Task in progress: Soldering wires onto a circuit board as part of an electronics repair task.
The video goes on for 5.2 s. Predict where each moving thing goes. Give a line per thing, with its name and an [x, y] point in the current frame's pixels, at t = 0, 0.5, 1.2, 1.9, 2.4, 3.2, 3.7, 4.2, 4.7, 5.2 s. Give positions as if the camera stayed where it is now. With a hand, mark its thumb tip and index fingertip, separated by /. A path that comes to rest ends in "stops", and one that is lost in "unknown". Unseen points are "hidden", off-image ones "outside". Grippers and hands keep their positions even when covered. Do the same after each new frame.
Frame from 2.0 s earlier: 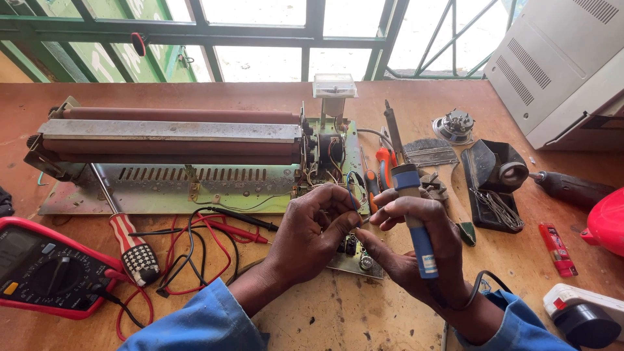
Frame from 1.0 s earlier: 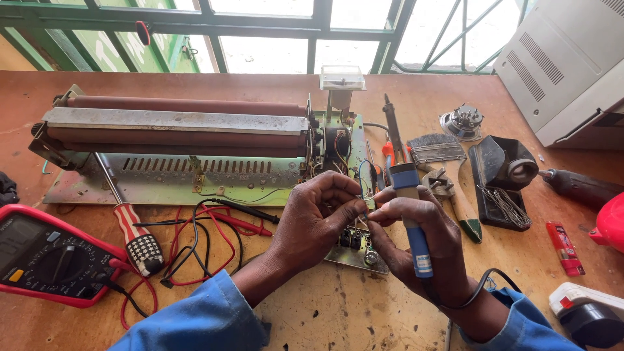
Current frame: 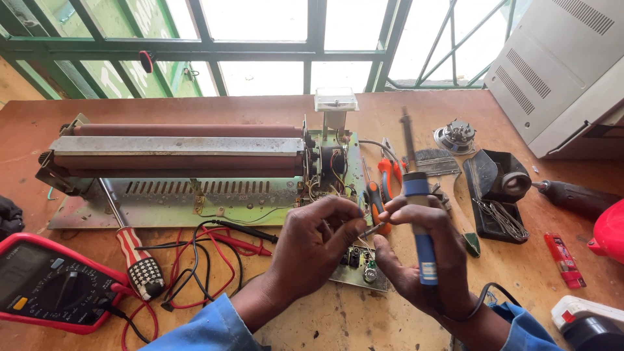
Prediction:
blue-handled soldering iron: [416, 192] [432, 190] [446, 193] [440, 190] [444, 195] [409, 194] [434, 198] [432, 198] [453, 179] [489, 158]
grey power cable: [397, 173] [404, 180] [401, 182] [400, 180] [403, 184] [389, 177] [403, 182] stops
left hand: [365, 222]/[360, 222] [358, 231]/[347, 242] [354, 232]/[350, 241] [355, 232]/[345, 243] [364, 240]/[347, 252] [363, 215]/[365, 215] [370, 225]/[369, 226] [375, 242]/[360, 247] [361, 236]/[360, 206] [328, 216]/[326, 219]
right hand: [378, 236]/[397, 219] [383, 232]/[411, 216] [391, 233]/[428, 224] [380, 234]/[421, 221] [390, 231]/[423, 225] [366, 238]/[389, 215] [380, 236]/[410, 227] [381, 239]/[410, 228] [404, 216]/[431, 204] [456, 188]/[463, 177]

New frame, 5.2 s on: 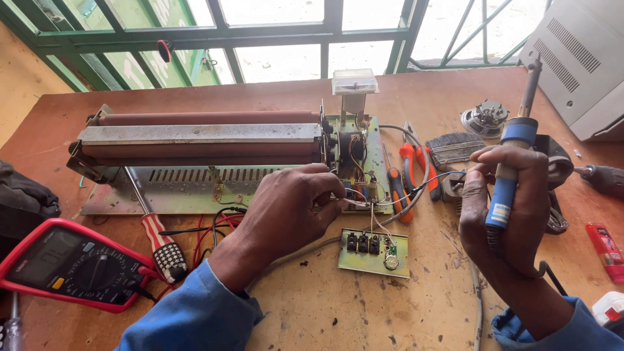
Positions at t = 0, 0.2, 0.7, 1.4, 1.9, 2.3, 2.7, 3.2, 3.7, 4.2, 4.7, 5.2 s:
blue-handled soldering iron: [518, 139] [513, 138] [505, 138] [411, 156] [439, 154] [444, 151] [439, 153] [409, 147] [411, 146] [423, 144] [417, 145] [414, 147]
grey power cable: [427, 168] [427, 168] [427, 168] [389, 146] [399, 147] [405, 151] [407, 143] [387, 131] [388, 130] [404, 137] [399, 137] [396, 137]
thin blue wire: [441, 176] [441, 173] [434, 155] hidden hidden hidden hidden hidden hidden hidden hidden hidden
left hand: [341, 204]/[339, 207] [339, 210]/[327, 216] [339, 214]/[325, 210] [347, 191]/[318, 206] [329, 178]/[296, 198] [340, 174]/[322, 188] [345, 187]/[348, 188] [366, 189]/[360, 189] [355, 184]/[357, 181] [364, 181]/[358, 154] [362, 178]/[357, 181] [365, 181]/[354, 179]
right hand: [479, 173]/[487, 161] [477, 170]/[482, 158] [458, 175]/[474, 161] [366, 192]/[390, 185] [383, 192]/[416, 182] [383, 184]/[414, 183] [390, 187]/[408, 184] [364, 199]/[390, 174] [361, 193]/[391, 174] [372, 189]/[407, 166] [365, 193]/[401, 169] [370, 196]/[402, 172]

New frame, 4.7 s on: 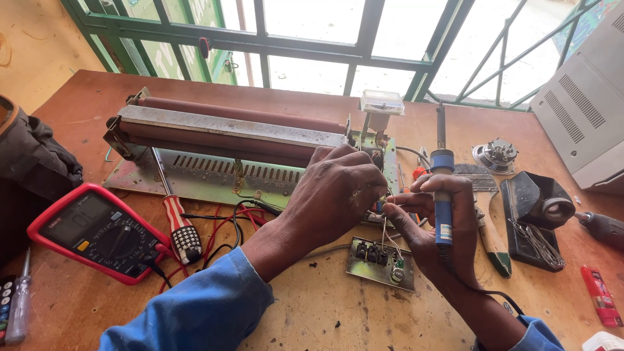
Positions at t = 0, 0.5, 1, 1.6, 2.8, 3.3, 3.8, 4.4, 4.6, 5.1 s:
blue-handled soldering iron: [442, 168] [438, 169] [437, 170] [439, 172] [468, 162] [469, 159] [458, 160] [425, 172] [422, 175] [443, 165]
grey power cable: [422, 159] [418, 158] [417, 154] [421, 155] [426, 172] [423, 168] [420, 166] [405, 156] [405, 155] [420, 164]
left hand: [386, 190]/[381, 193] [390, 193]/[378, 190] [387, 191]/[379, 197] [393, 196]/[382, 193] [394, 191]/[365, 195] [396, 203]/[382, 203] [381, 206]/[391, 210] [382, 200]/[384, 213] [378, 194]/[385, 191] [359, 195]/[373, 200]
right hand: [386, 205]/[423, 187] [389, 208]/[423, 191] [390, 204]/[421, 189] [390, 205]/[422, 193] [413, 192]/[453, 180] [428, 186]/[453, 177] [416, 192]/[443, 179] [375, 229]/[411, 197] [384, 217]/[407, 201] [395, 207]/[425, 183]

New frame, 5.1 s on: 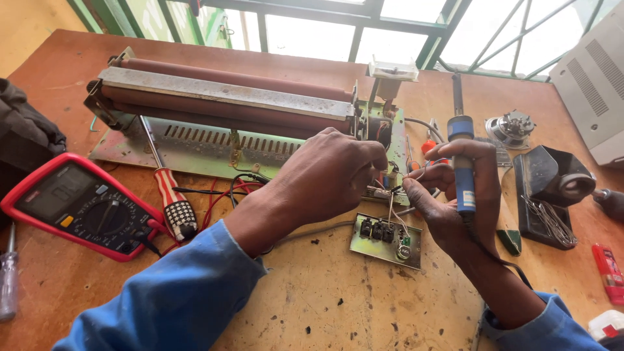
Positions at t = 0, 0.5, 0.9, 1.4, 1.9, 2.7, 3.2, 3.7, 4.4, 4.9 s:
blue-handled soldering iron: [461, 136] [477, 134] [503, 139] [435, 149] [433, 145] [464, 141] [448, 138] [425, 168] [466, 163] [455, 168]
grey power cable: [436, 135] [458, 132] [454, 145] [414, 127] [413, 126] [436, 137] stops
left hand: [366, 168]/[381, 174] [406, 205]/[409, 197] [359, 190]/[369, 173] [371, 175]/[371, 155] [381, 178]/[382, 167] [401, 211]/[396, 195] [381, 186]/[375, 190] [366, 182]/[358, 189] [402, 235]/[389, 213] [387, 224]/[386, 217]
right hand: [405, 182]/[440, 156] [420, 175]/[453, 154] [428, 175]/[467, 169] [386, 195]/[414, 176] [386, 184]/[409, 172] [399, 200]/[451, 167] [388, 187]/[428, 161] [393, 224]/[417, 199] [417, 218]/[458, 191] [433, 223]/[452, 198]

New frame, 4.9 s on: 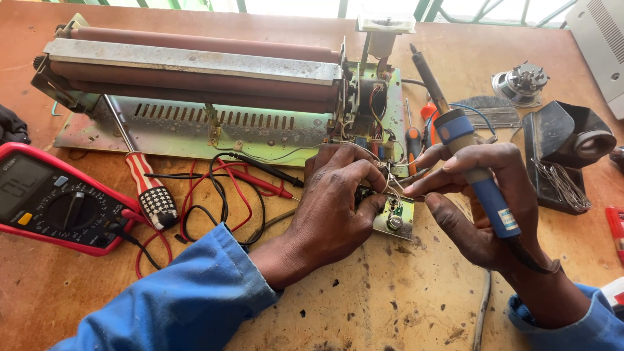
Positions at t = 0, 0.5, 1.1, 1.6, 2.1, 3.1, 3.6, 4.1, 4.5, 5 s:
blue-handled soldering iron: [457, 135] [440, 144] [448, 142] [447, 159] [451, 152] [460, 140] [485, 127] [474, 132] [453, 135] [445, 144]
grey power cable: [419, 84] [419, 84] [419, 84] [419, 84] [419, 84] [419, 84] [434, 108] [438, 107] [426, 95] [408, 79]
left hand: [382, 200]/[381, 193] [377, 170]/[376, 175] [395, 173]/[387, 182] [396, 174]/[383, 192] [388, 198]/[383, 202] [384, 174]/[375, 181] [396, 165]/[385, 173] [383, 172]/[377, 177] [389, 175]/[371, 177] [384, 183]/[367, 185]
right hand: [432, 199]/[455, 169] [408, 212]/[435, 178] [412, 197]/[435, 177] [407, 209]/[428, 197] [408, 206]/[433, 193] [403, 193]/[438, 175] [410, 180]/[466, 154] [409, 180]/[450, 160] [403, 185]/[432, 167] [396, 188]/[419, 179]

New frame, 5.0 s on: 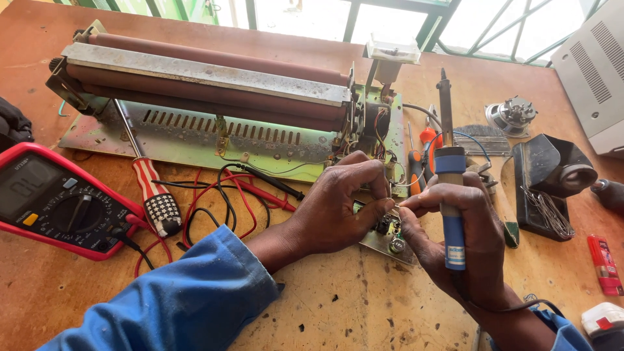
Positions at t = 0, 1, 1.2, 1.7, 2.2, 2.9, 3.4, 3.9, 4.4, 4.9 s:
blue-handled soldering iron: [450, 170] [442, 170] [444, 166] [442, 167] [434, 173] [466, 167] [439, 176] [424, 181] [425, 178] [434, 177]
grey power cable: [434, 119] [434, 119] [434, 119] [434, 119] [434, 119] [445, 140] [451, 142] stops
right hand: [402, 209]/[425, 201] [396, 208]/[415, 199] [404, 204]/[419, 199] [401, 208]/[419, 199] [403, 208]/[412, 208] [424, 198]/[443, 200] [413, 206]/[429, 208] [394, 211]/[418, 216] [397, 210]/[419, 211] [409, 208]/[428, 213]

